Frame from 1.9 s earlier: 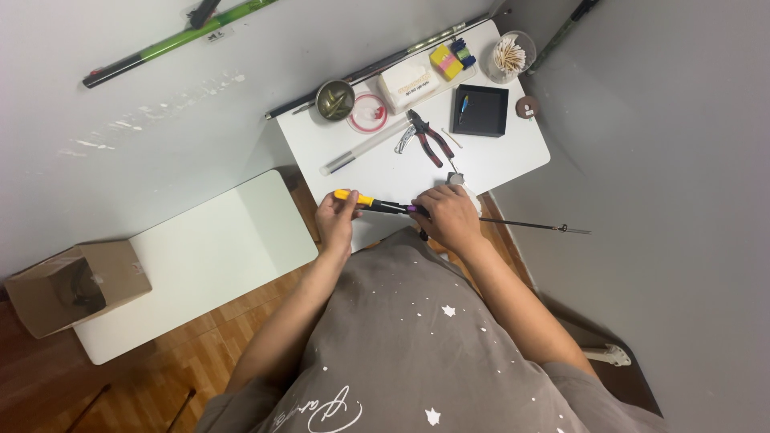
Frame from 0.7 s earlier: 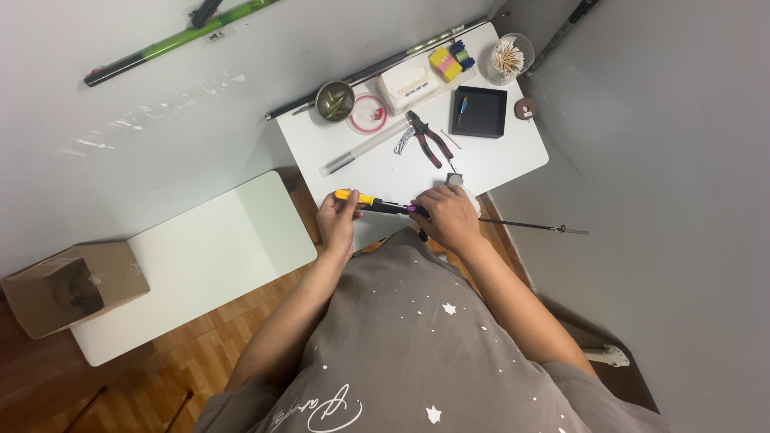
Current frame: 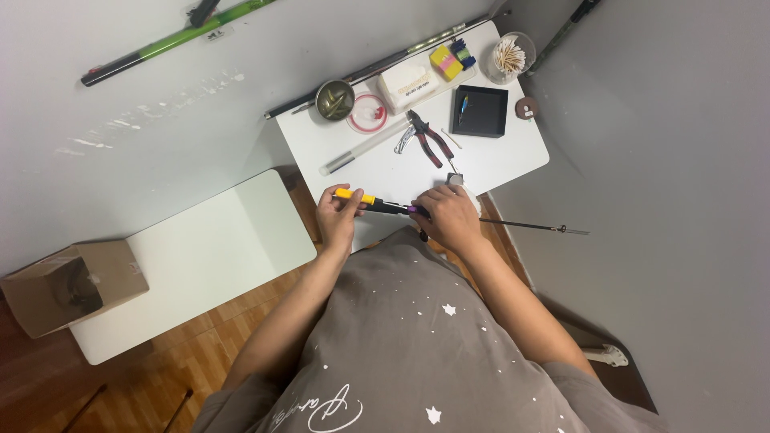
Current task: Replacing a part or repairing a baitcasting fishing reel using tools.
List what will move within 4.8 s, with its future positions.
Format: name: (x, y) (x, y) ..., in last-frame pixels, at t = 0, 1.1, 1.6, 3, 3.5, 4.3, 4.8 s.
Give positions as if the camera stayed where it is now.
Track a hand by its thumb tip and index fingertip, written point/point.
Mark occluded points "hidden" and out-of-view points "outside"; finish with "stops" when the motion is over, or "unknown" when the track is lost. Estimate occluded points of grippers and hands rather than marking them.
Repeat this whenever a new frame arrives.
left hand: (360, 192)/(351, 186) (352, 191)/(352, 172) (356, 191)/(355, 183) (349, 187)/(354, 176) (355, 184)/(348, 199) (353, 191)/(350, 193) (355, 186)/(350, 205)

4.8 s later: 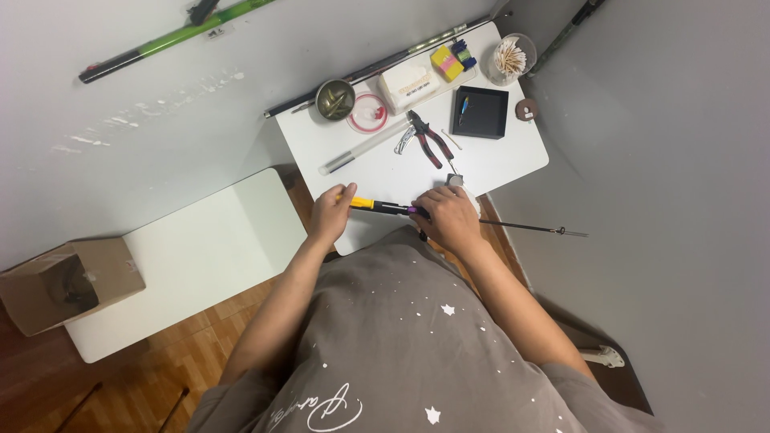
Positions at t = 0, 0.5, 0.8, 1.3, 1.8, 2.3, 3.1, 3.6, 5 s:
yellow-handled screwdriver: (368, 203) (370, 197) (369, 197) (370, 198) (370, 196) (369, 197) (366, 197) (385, 185) (455, 208)
left hand: (354, 186)/(349, 204) (354, 186)/(351, 191) (357, 184)/(348, 201) (346, 183)/(352, 176) (352, 187)/(356, 177) (348, 193)/(349, 171) (351, 186)/(349, 183) (369, 181)/(365, 178) (404, 210)/(403, 208)
right hand: (413, 216)/(419, 207) (412, 215)/(419, 207) (412, 215)/(419, 207) (411, 216)/(419, 207) (411, 215)/(418, 208) (412, 215)/(418, 207) (411, 216)/(418, 206) (411, 210)/(419, 182) (424, 218)/(427, 206)

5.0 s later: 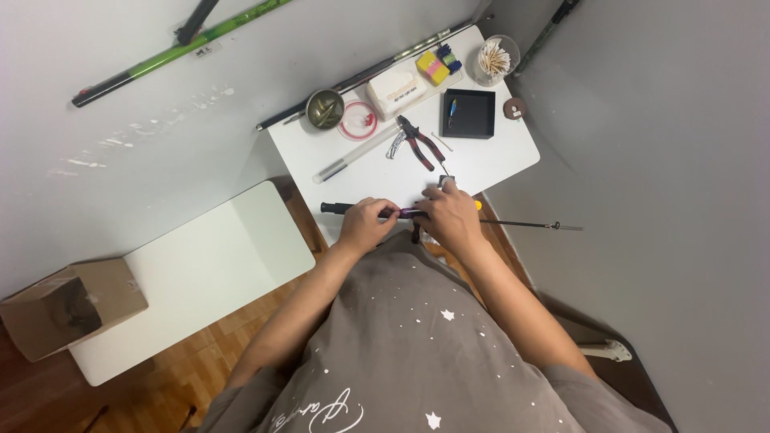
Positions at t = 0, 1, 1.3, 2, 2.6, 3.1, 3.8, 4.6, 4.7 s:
left hand: (397, 213)/(396, 211) (395, 215)/(395, 211) (396, 216)/(392, 213) (386, 215)/(380, 217) (408, 211)/(403, 193) (414, 214)/(417, 195) (405, 222)/(406, 210) stops
right hand: (418, 220)/(420, 208) (418, 222)/(421, 210) (416, 220)/(422, 211) (417, 223)/(420, 210) (418, 217)/(412, 205) (425, 220)/(421, 211) (434, 214)/(436, 205) stops

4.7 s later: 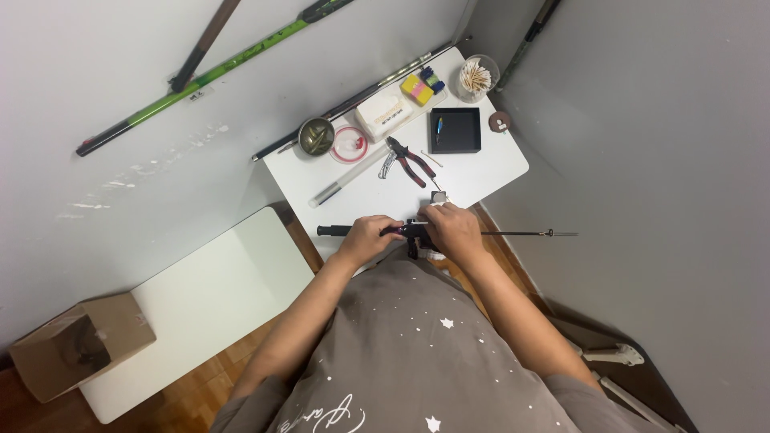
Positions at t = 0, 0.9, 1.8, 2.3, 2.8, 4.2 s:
yellow-handled screwdriver: (440, 224) (451, 228) (453, 220) (452, 217) (462, 184) (481, 119)
small black and purple reel cover: (398, 231) (409, 217) (416, 216) (412, 212) (432, 170) hidden
left hand: (400, 236)/(400, 223) (411, 225)/(407, 212) (414, 224)/(410, 209) (414, 218)/(410, 200) (394, 228)/(390, 208) (337, 280)/(334, 269)
right hand: (425, 220)/(425, 215) (423, 225)/(423, 214) (427, 223)/(425, 207) (425, 221)/(424, 209) (440, 186)/(440, 178) (467, 126)/(469, 118)

